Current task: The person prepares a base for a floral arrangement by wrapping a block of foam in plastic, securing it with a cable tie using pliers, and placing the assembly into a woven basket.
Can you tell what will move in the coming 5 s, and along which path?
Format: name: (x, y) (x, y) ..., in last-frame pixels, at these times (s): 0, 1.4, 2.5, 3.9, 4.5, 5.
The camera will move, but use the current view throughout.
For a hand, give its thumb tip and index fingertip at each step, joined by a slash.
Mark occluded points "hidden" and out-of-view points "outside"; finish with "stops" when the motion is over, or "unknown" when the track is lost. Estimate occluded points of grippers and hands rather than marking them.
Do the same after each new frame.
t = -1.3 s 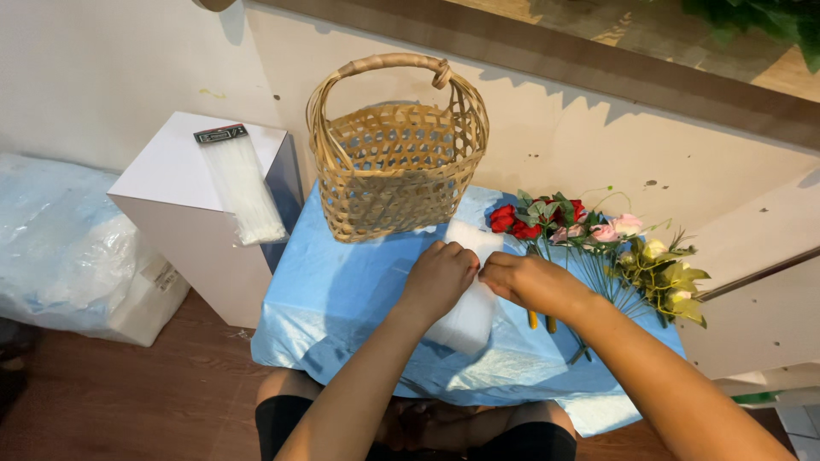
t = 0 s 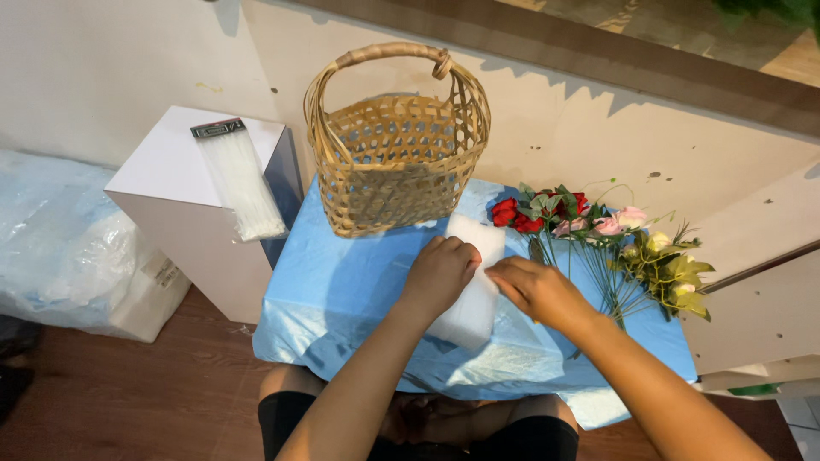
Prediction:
white foam block: (466, 282) (480, 275) (471, 264) stops
left hand: (474, 263)/(473, 263) (495, 267)/(457, 245) (501, 296)/(481, 258) (497, 298)/(480, 257) (497, 298)/(480, 257) (499, 292)/(482, 251)
right hand: (495, 284)/(490, 281) (519, 264)/(528, 252) (510, 273)/(513, 278) (498, 272)/(501, 270) (499, 272)/(502, 275) (503, 270)/(504, 264)

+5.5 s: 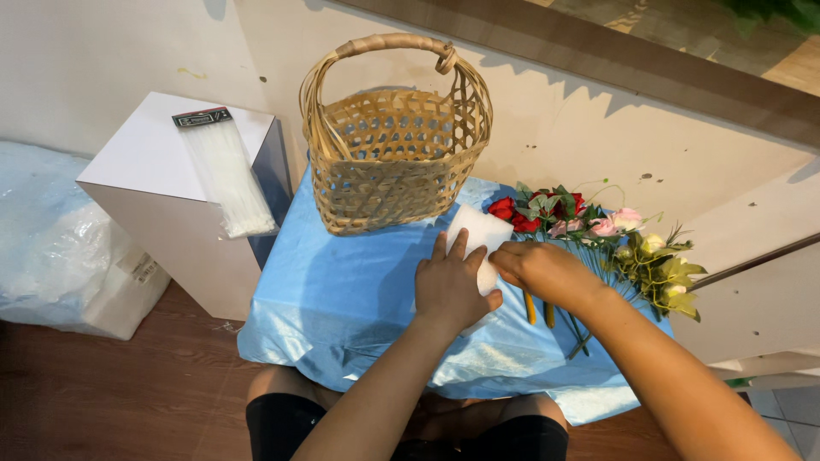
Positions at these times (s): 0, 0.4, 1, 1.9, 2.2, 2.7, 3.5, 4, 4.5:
left hand: (500, 293)/(480, 249) (500, 293)/(480, 250) (510, 291)/(482, 242) (503, 289)/(483, 242) (503, 287)/(484, 243) (504, 285)/(482, 241) (502, 288)/(483, 242) (499, 287)/(482, 241) (512, 288)/(470, 224)

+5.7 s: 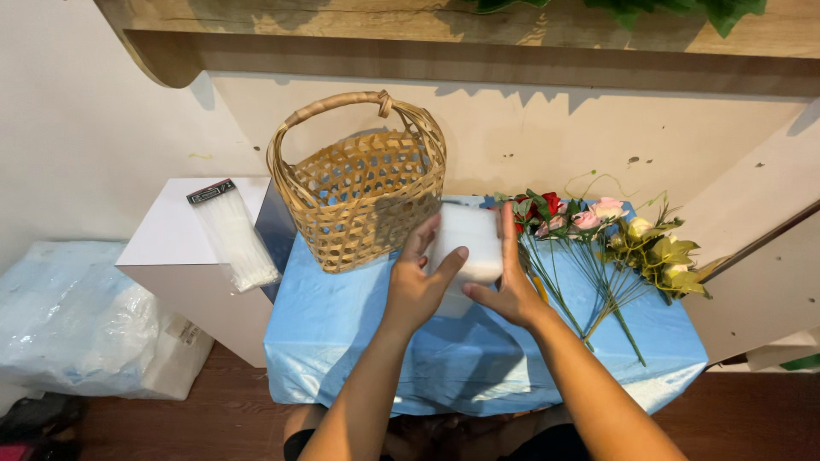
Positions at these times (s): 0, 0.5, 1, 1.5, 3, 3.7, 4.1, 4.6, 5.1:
white foam block: (466, 254) (464, 256) (467, 247) (463, 251) (393, 186) (407, 235) (417, 238) (418, 241) (429, 237)
woven basket with handle: (361, 193) (361, 193) (361, 193) (361, 193) (410, 222) stops
left hand: (466, 253)/(434, 212) (471, 255)/(466, 223) (478, 252)/(469, 209) (475, 251)/(464, 205) (396, 243)/(380, 233) (383, 245)/(381, 230) (383, 240)/(382, 226) (384, 236)/(382, 220) (407, 223)/(404, 209)
right hand: (459, 288)/(507, 207) (463, 284)/(482, 220) (470, 267)/(487, 217) (444, 295)/(479, 234) (428, 227)/(427, 158) (421, 236)/(401, 220) (416, 228)/(398, 222) (421, 226)/(405, 225) (445, 208)/(436, 200)

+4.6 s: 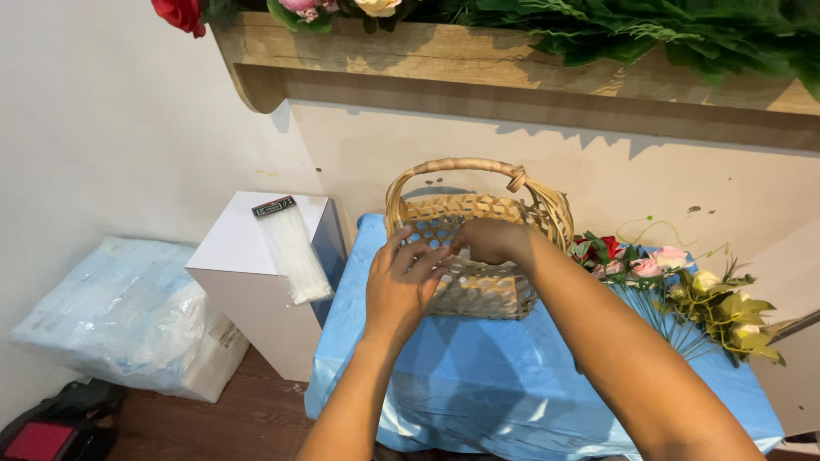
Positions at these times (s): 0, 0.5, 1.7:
white foam block: (468, 271) (486, 269) (486, 269)
left hand: (445, 265)/(445, 250) (470, 255)/(467, 240) (506, 244)/(481, 254)
right hand: (473, 257)/(456, 255) (513, 244)/(505, 235) (677, 294)/(678, 285)

